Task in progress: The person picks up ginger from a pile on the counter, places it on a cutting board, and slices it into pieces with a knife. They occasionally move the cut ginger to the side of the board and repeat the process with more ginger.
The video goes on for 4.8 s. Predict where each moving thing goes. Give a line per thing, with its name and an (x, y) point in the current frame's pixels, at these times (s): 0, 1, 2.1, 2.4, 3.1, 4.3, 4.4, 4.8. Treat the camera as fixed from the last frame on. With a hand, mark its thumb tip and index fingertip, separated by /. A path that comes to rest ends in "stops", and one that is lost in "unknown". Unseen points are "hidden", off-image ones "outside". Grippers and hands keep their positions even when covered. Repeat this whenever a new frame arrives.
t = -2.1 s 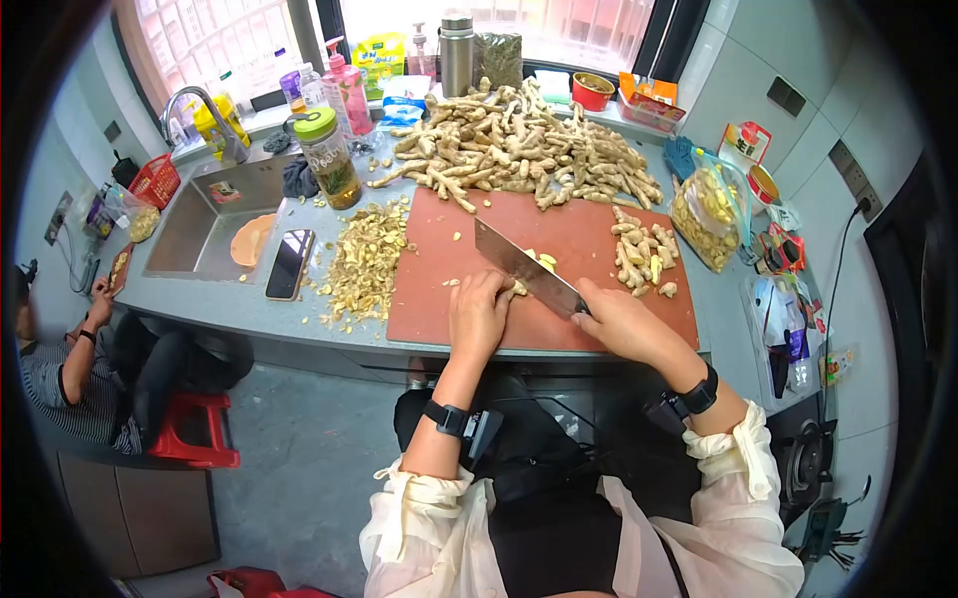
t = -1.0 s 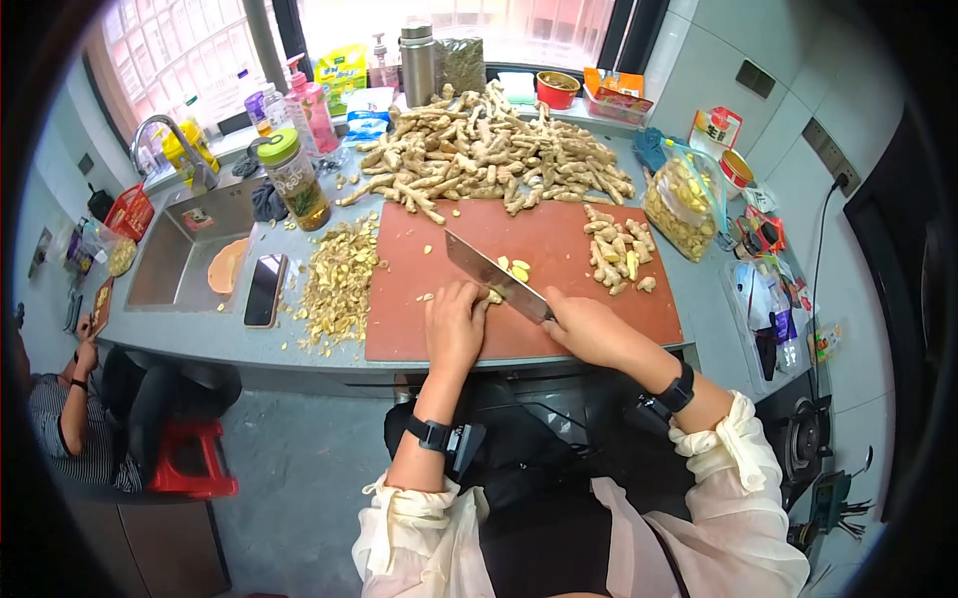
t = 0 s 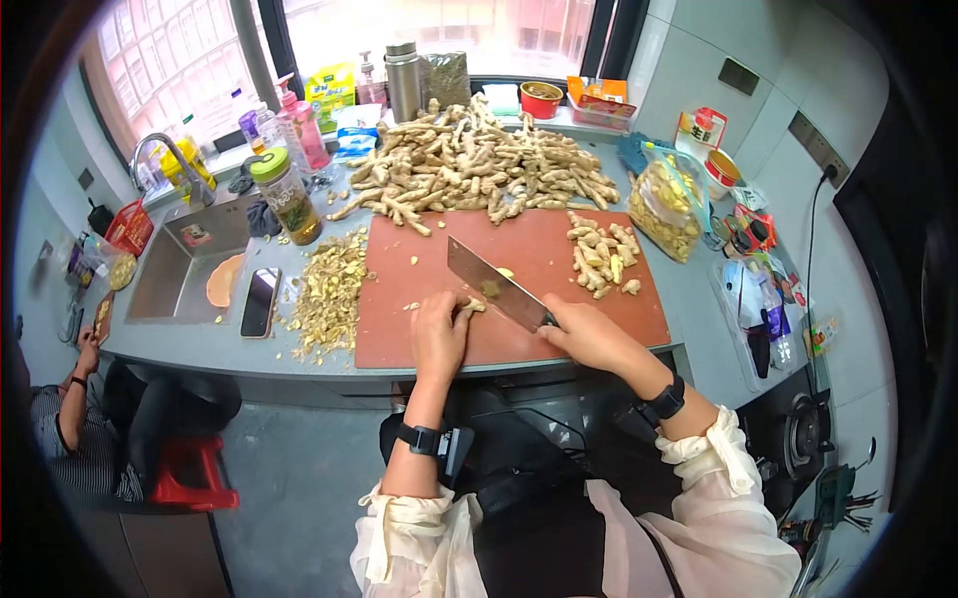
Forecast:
steel cleaver with black handle: (501, 289) (488, 288) (469, 283) (450, 274) (492, 294) (498, 301) (502, 304) (448, 274)
right hand: (544, 333)/(551, 317) (533, 329)/(540, 309) (513, 317)/(517, 304) (496, 307)/(499, 294) (540, 334)/(549, 316) (544, 346)/(553, 327) (550, 351)/(560, 331) (493, 315)/(499, 299)

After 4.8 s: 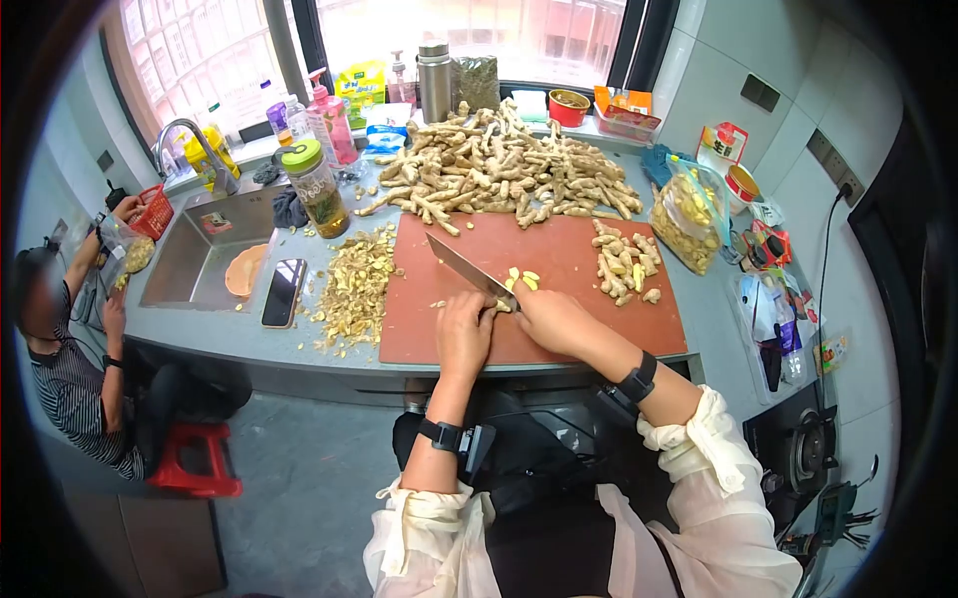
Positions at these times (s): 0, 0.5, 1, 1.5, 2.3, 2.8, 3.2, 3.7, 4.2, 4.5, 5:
steel cleaver with black handle: (477, 274) (527, 293) (512, 294) (498, 288) (512, 296) (472, 277) (538, 309) (552, 297) (562, 291) (568, 288) (575, 286)
right hand: (520, 316)/(526, 301) (571, 337)/(579, 319) (561, 333)/(569, 316) (541, 325)/(550, 313) (563, 337)/(570, 319) (519, 313)/(524, 300) (583, 355)/(593, 337) (585, 341)/(580, 330) (595, 332)/(587, 322) (597, 331)/(587, 318) (598, 324)/(594, 321)

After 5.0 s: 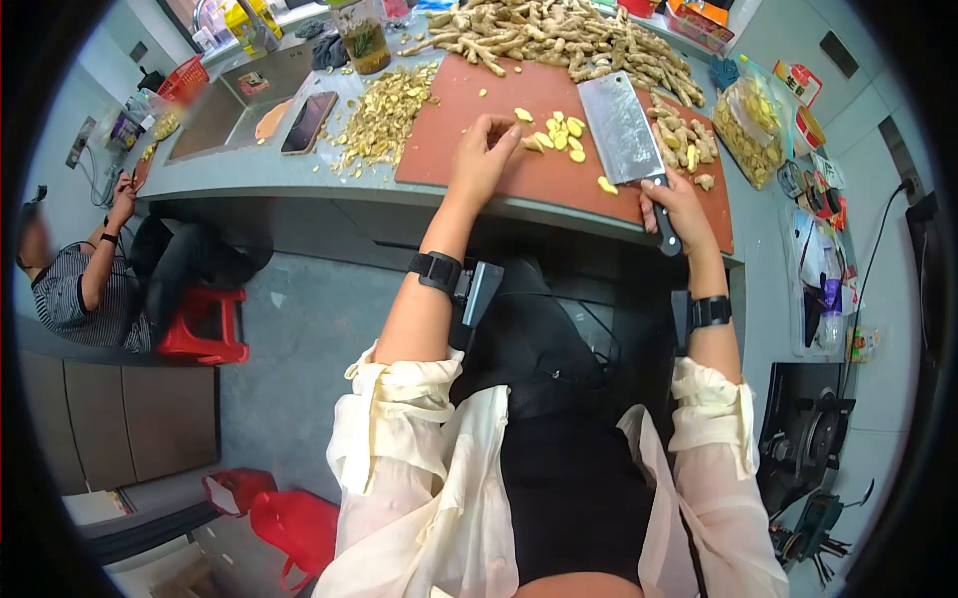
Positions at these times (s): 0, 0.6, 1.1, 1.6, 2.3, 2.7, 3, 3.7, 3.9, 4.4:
steel cleaver with black handle: (623, 135) (628, 136) (628, 134) (630, 131) (579, 121) (558, 123) (560, 128) (552, 122) (551, 125) (523, 115)
left hand: (515, 131)/(510, 128) (528, 184)/(521, 160) (529, 195)/(525, 167) (519, 163)/(514, 141) (527, 144)/(525, 139) (526, 146)/(523, 139) (527, 151)/(522, 146) stops
right hand: (643, 181)/(640, 180) (647, 179)/(643, 179) (647, 180)/(644, 181) (648, 185)/(642, 175) (612, 186)/(611, 170) (600, 184)/(602, 166) (602, 192)/(607, 177) (602, 185)/(615, 174) (600, 186)/(614, 172) (566, 168)/(577, 146)

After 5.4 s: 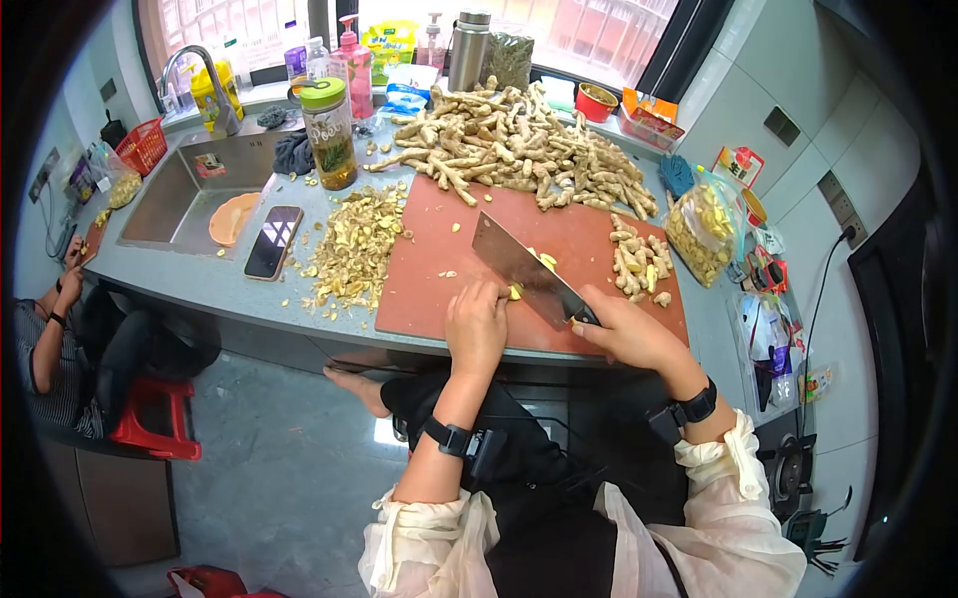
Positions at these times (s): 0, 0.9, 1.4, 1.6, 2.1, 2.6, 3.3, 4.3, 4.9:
steel cleaver with black handle: (528, 272) (529, 268) (524, 272) (520, 272) (500, 260) (540, 244) (517, 268) (512, 265) (496, 254)
right hand: (578, 329)/(584, 314) (580, 329)/(582, 315) (572, 328)/(585, 311) (569, 328)/(581, 309) (546, 313)/(556, 294) (574, 306)/(570, 292) (567, 322)/(576, 301) (562, 321)/(567, 297) (537, 311)/(546, 291)

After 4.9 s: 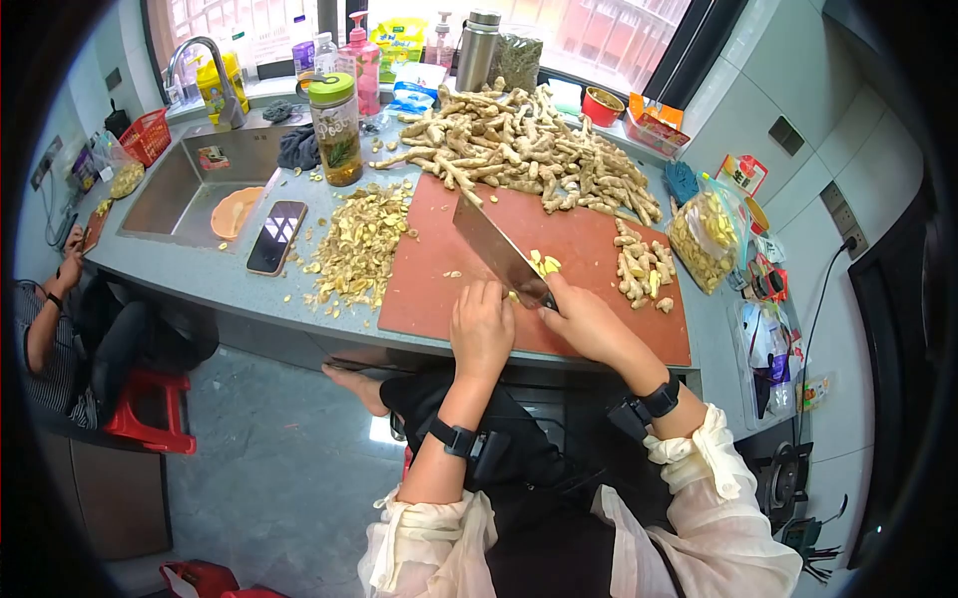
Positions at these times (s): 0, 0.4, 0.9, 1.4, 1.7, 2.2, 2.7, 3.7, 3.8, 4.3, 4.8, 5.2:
steel cleaver with black handle: (501, 256) (540, 246) (564, 252) (579, 268) (640, 239) (691, 265) (695, 264) (689, 266) (688, 265) (675, 265) (676, 265) (653, 267)
knobby branched ginger piece: hidden hidden hidden hidden hidden hidden hidden (518, 289) (516, 302) (507, 312) (519, 308) (518, 308)
left hand: (505, 299)/(499, 297) (498, 293)/(495, 285) (496, 293)/(489, 280) (499, 289)/(492, 282) (510, 294)/(502, 278) (624, 282)/(633, 273) (625, 289)/(627, 282) (498, 285)/(503, 278) (501, 306)/(507, 296) (488, 326)/(490, 304) (498, 296)/(487, 293) (499, 320)/(493, 306)
right hand: (541, 314)/(550, 294) (571, 311)/(566, 295) (597, 306)/(594, 293) (625, 313)/(619, 291) (655, 301)/(649, 287) (674, 313)/(676, 299) (678, 312)/(678, 296) (673, 310)/(676, 305) (672, 310)/(675, 305) (664, 311)/(667, 305) (664, 312)/(667, 304) (658, 319)/(655, 302)

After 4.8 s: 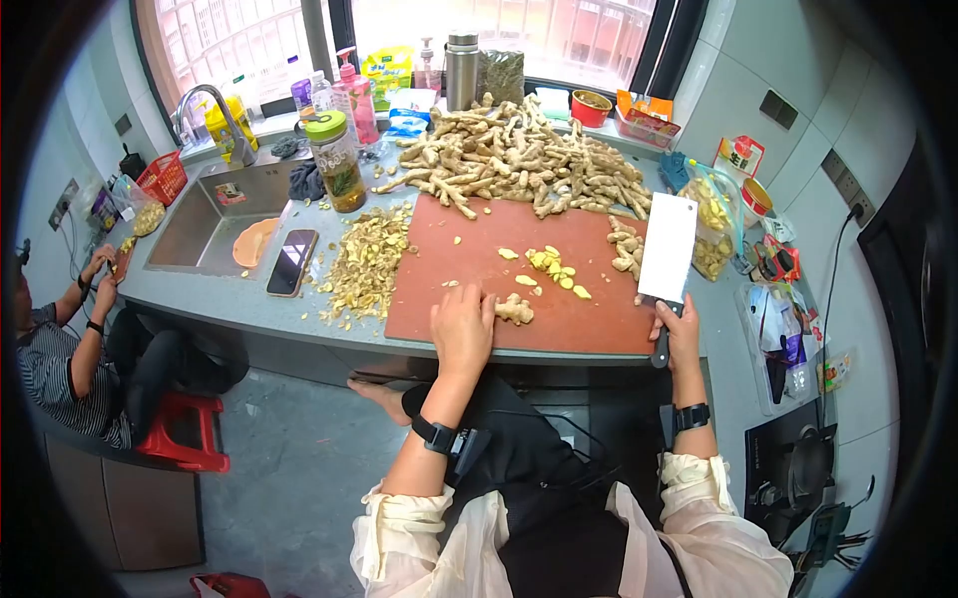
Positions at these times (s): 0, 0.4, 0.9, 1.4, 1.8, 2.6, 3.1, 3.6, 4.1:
steel cleaver with black handle: (666, 254) (640, 258) (538, 274) (533, 281) (518, 271) (530, 281) stops
left hand: (491, 299)/(480, 298) (494, 322)/(487, 309) (501, 320)/(494, 308) stops
right hand: (659, 301)/(662, 293) (650, 309)/(647, 293) (587, 327)/(581, 297) (577, 327)/(581, 305) (557, 315)/(564, 298) (576, 324)/(585, 307) (571, 319)/(581, 304) stops

